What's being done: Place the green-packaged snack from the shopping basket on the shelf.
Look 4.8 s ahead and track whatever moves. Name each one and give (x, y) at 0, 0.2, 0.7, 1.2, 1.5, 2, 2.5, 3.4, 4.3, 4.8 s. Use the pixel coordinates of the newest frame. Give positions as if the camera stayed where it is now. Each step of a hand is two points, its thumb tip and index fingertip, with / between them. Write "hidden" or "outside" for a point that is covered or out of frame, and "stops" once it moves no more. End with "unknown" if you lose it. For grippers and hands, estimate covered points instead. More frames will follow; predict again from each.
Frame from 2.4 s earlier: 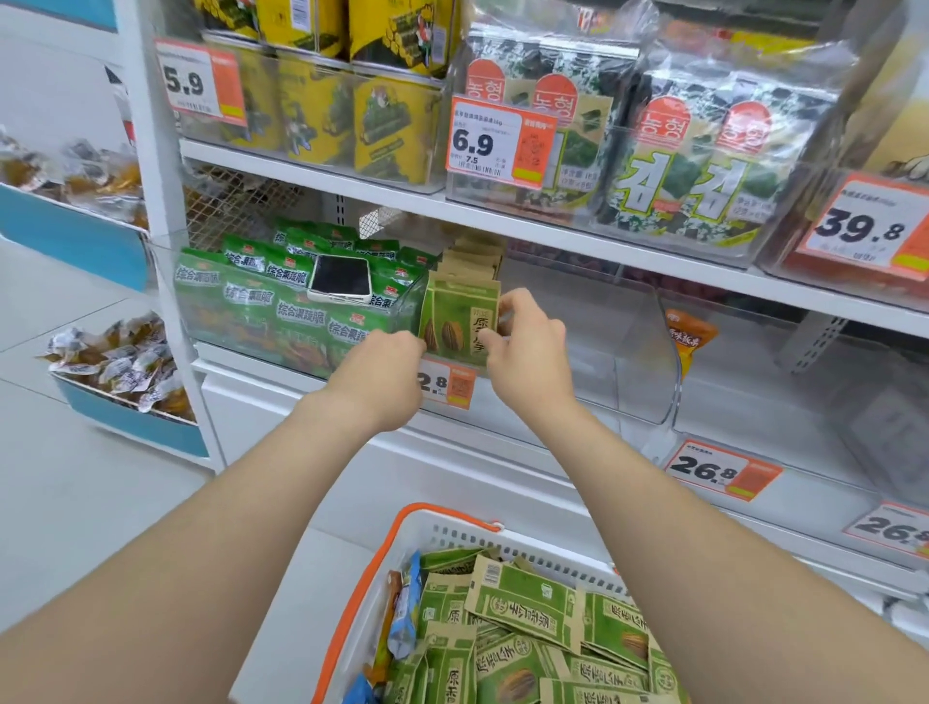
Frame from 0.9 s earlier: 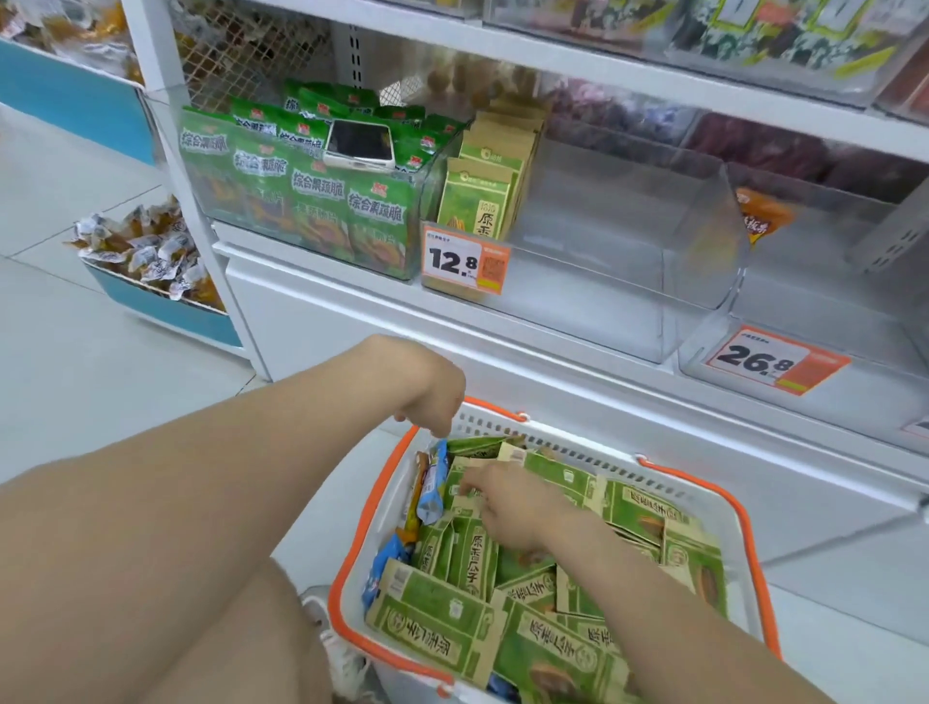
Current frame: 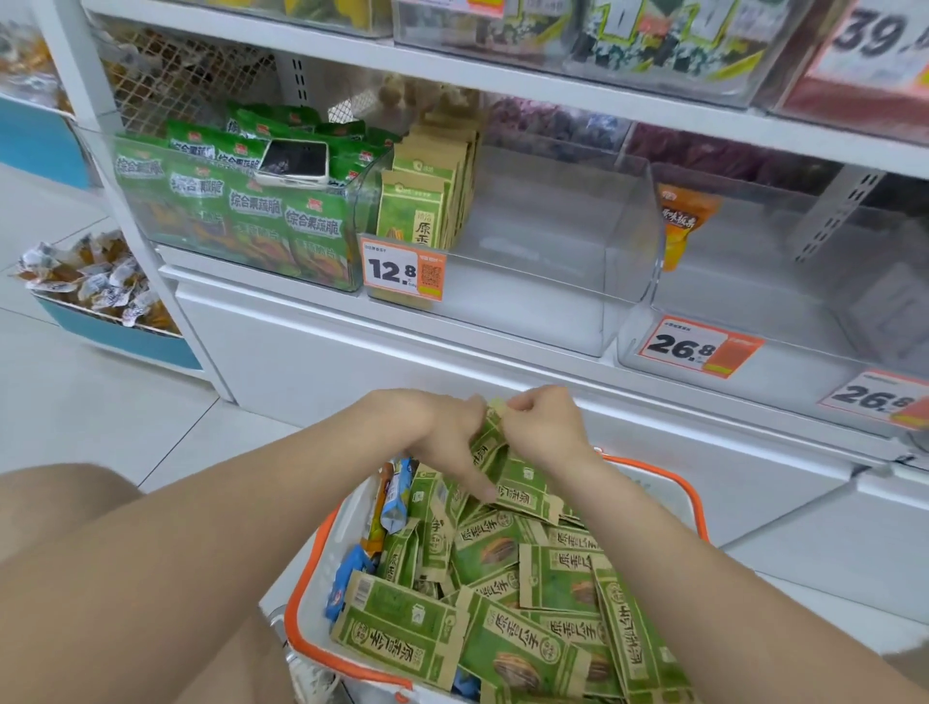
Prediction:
green sunflower seed packet: (482, 453) (506, 428) (522, 388) (517, 353) (518, 343) (486, 169) (421, 213) (408, 210) stops
left hand: (494, 497)/(478, 425) (535, 455)/(504, 403) (508, 365)/(535, 358) (489, 330)/(516, 336) (500, 312)/(531, 324) (360, 220)/(373, 190) (372, 193)/(378, 165) (362, 140)/(379, 144) (396, 321)/(390, 322) (424, 545)/(423, 532)
right hand: (514, 421)/(503, 422) (535, 401)/(531, 393) (554, 356)/(553, 364) (539, 365)/(547, 353) (533, 353)/(569, 326) (489, 205)/(517, 171) (430, 238)/(426, 228) (394, 240)/(412, 228) (442, 271)/(438, 266) (502, 497)/(482, 500)

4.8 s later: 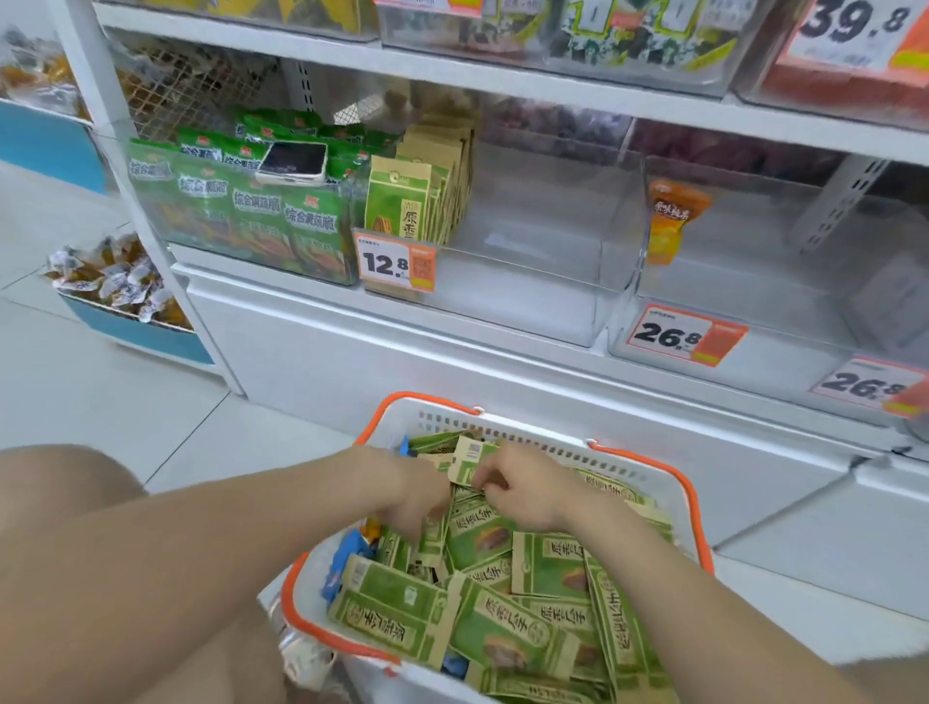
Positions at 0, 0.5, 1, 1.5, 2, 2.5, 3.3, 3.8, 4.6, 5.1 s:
green sunflower seed packet: (392, 608) (400, 625) (476, 474) (491, 418) (501, 392) (499, 375) (418, 183) (394, 204) (386, 215) (386, 215)
left hand: (415, 530)/(415, 518) (426, 622)/(429, 593) (514, 433)/(496, 430) (475, 362)/(464, 357) (478, 354)/(508, 355) (474, 320)/(501, 333) (350, 239)/(359, 210) (333, 217)/(347, 193) (415, 381)/(397, 388) (399, 502)/(418, 483)
right hand: (492, 484)/(473, 487) (502, 510)/(489, 496) (505, 432)/(510, 411) (520, 390)/(527, 374) (528, 360)/(546, 338) (516, 359)/(518, 342) (437, 187)/(442, 147) (409, 208)/(409, 194) (454, 421)/(435, 412) (488, 473)/(467, 472)

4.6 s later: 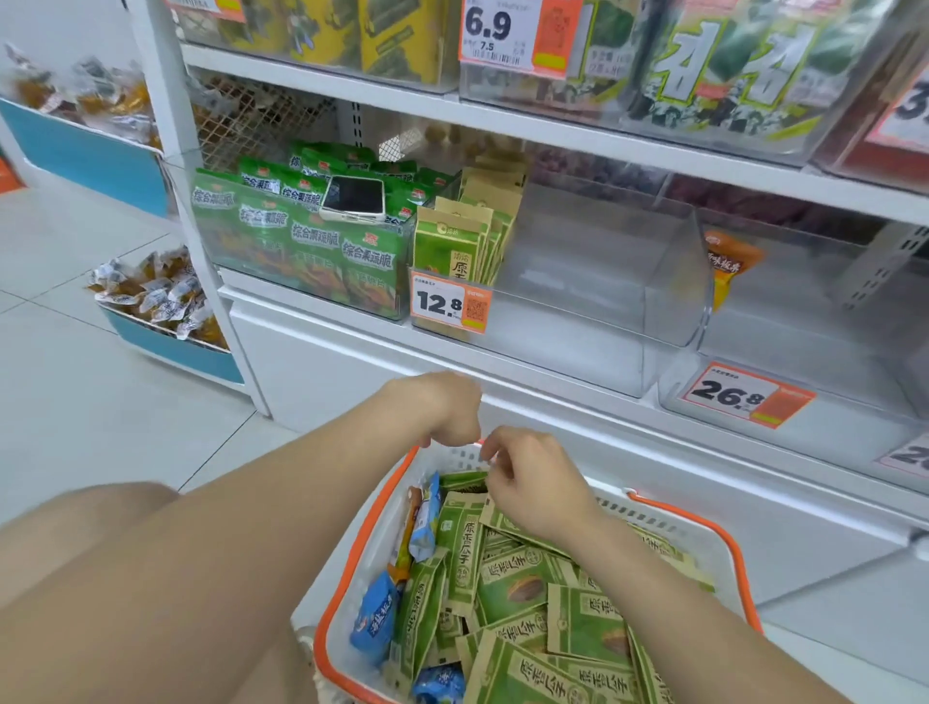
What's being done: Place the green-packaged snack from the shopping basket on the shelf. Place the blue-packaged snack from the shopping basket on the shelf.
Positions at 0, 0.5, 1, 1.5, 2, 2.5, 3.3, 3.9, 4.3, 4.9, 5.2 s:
blue snack pouch: (427, 518) (427, 518) (463, 539) (540, 528) (581, 492) (578, 453) (678, 407) (914, 325) (873, 341) (882, 319) (878, 319)
left hand: (462, 424)/(446, 431) (433, 545)/(451, 525) (464, 516)/(475, 516) (516, 453)/(515, 466) (558, 507)/(582, 481) (571, 465)/(571, 442) (683, 409)/(671, 369) outside/(893, 300) (875, 343)/(863, 327) (878, 316)/(858, 305) (887, 310)/(818, 284)
right hand: (501, 468)/(482, 457) (529, 522)/(507, 519) (552, 509)/(528, 506) (546, 483)/(546, 464) (593, 484)/(565, 492) (609, 440)/(594, 448) (691, 390)/(682, 348) outside outside outside outside

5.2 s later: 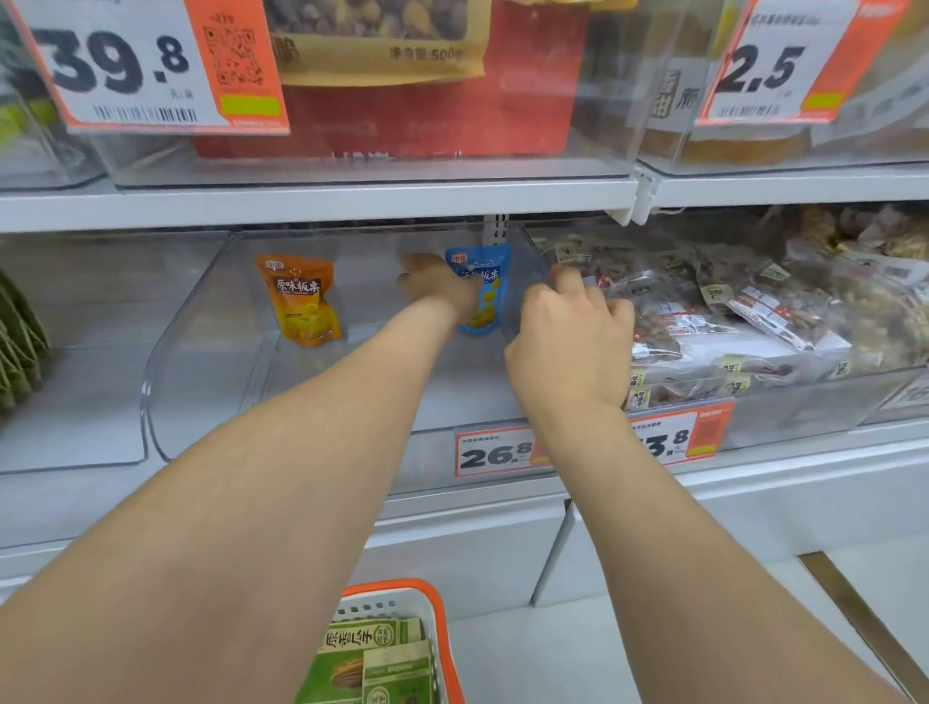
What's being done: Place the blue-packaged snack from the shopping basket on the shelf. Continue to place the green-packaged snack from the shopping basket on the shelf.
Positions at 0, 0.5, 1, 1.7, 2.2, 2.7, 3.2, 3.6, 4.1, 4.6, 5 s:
green sunflower seed packet: outside outside outside outside outside (137, 690) (68, 697) outside outside outside outside
left hand: (478, 277)/(422, 269) (371, 325)/(370, 338) (94, 590)/(83, 595) outside outside outside/(153, 691) outside/(71, 645) outside outside outside outside
right hand: (525, 341)/(541, 315) (411, 353)/(413, 337) (160, 601)/(165, 594) outside outside (136, 626)/(157, 619) (70, 631)/(112, 593) outside outside outside/(13, 359) outside

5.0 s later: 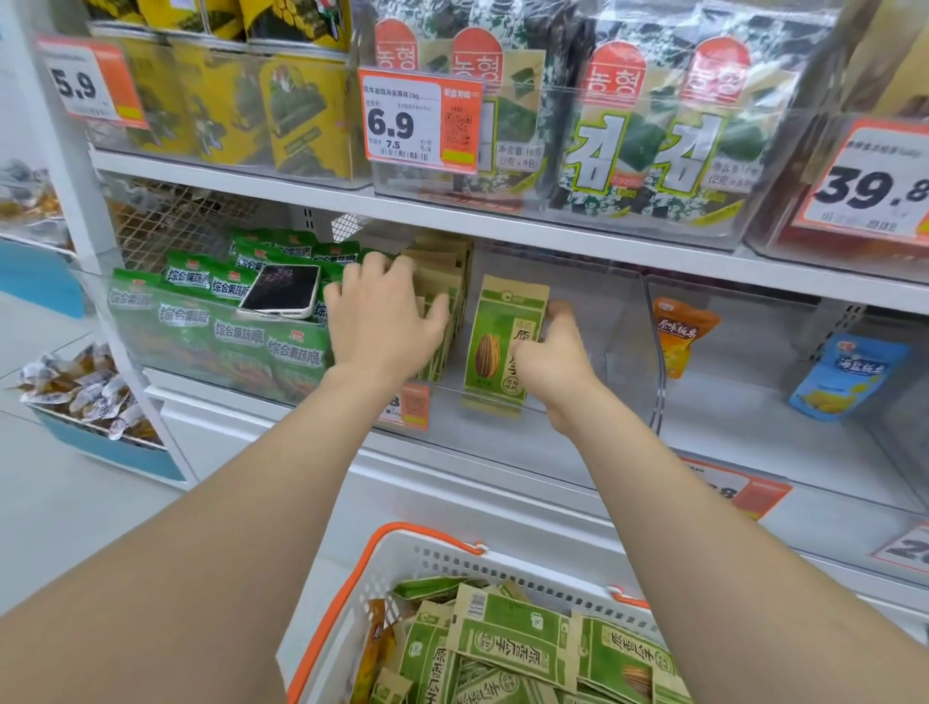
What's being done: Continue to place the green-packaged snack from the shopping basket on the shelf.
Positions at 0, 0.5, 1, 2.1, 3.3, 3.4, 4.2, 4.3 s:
green sunflower seed packet: (505, 343) (484, 343) (465, 342) (522, 326) (519, 366) (523, 367) (476, 319) (447, 317)
left hand: (441, 293)/(409, 282) (368, 359)/(399, 319) (357, 345)/(375, 327) (363, 337)/(412, 291) (454, 368)/(447, 315) (446, 362)/(440, 313) (439, 360)/(406, 338) (433, 357)/(400, 321)
right hand: (520, 342)/(529, 313) (512, 328)/(514, 307) (493, 338)/(492, 303) (558, 327)/(564, 293) (528, 364)/(536, 307) (535, 365)/(540, 307) (506, 331)/(517, 281) (464, 337)/(469, 299)

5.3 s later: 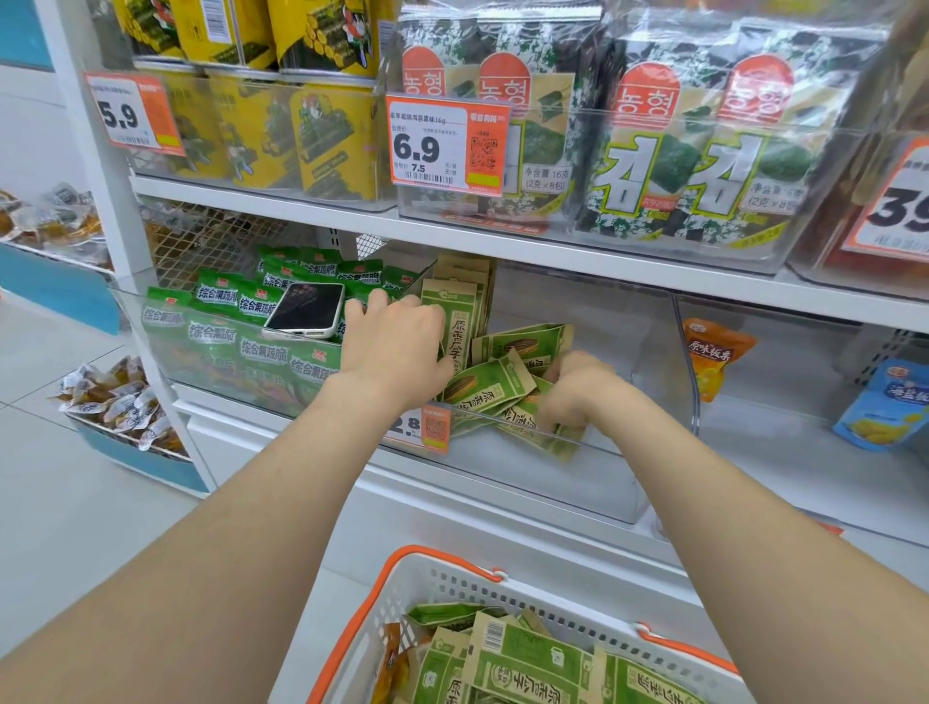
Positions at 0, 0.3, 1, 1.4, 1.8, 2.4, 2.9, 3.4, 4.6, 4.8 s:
bunch of green seed packets: (496, 389) (497, 376) (466, 348) (455, 343) (445, 328) (452, 331) (441, 344) (423, 345) (431, 349) (445, 330)
green sunflower seed packet: (540, 422) (540, 422) (540, 422) (540, 422) (540, 422) (520, 372) (509, 385) (477, 364) (464, 342) (489, 333)
left hand: (451, 355)/(431, 337) (457, 354)/(434, 341) (453, 368)/(429, 326) (456, 369)/(430, 299) (449, 374)/(426, 291) (459, 372)/(427, 299) (420, 378)/(419, 294) (364, 374)/(398, 353) (384, 368)/(387, 326) (450, 380)/(416, 319)
right hand: (543, 424)/(554, 400) (534, 347)/(539, 346) (462, 338)/(479, 339) (457, 395)/(436, 364) (448, 371)/(451, 342) (499, 384)/(579, 374) (550, 375)/(551, 370) (539, 321)/(507, 305) (476, 332)/(448, 330) (507, 369)/(495, 361)

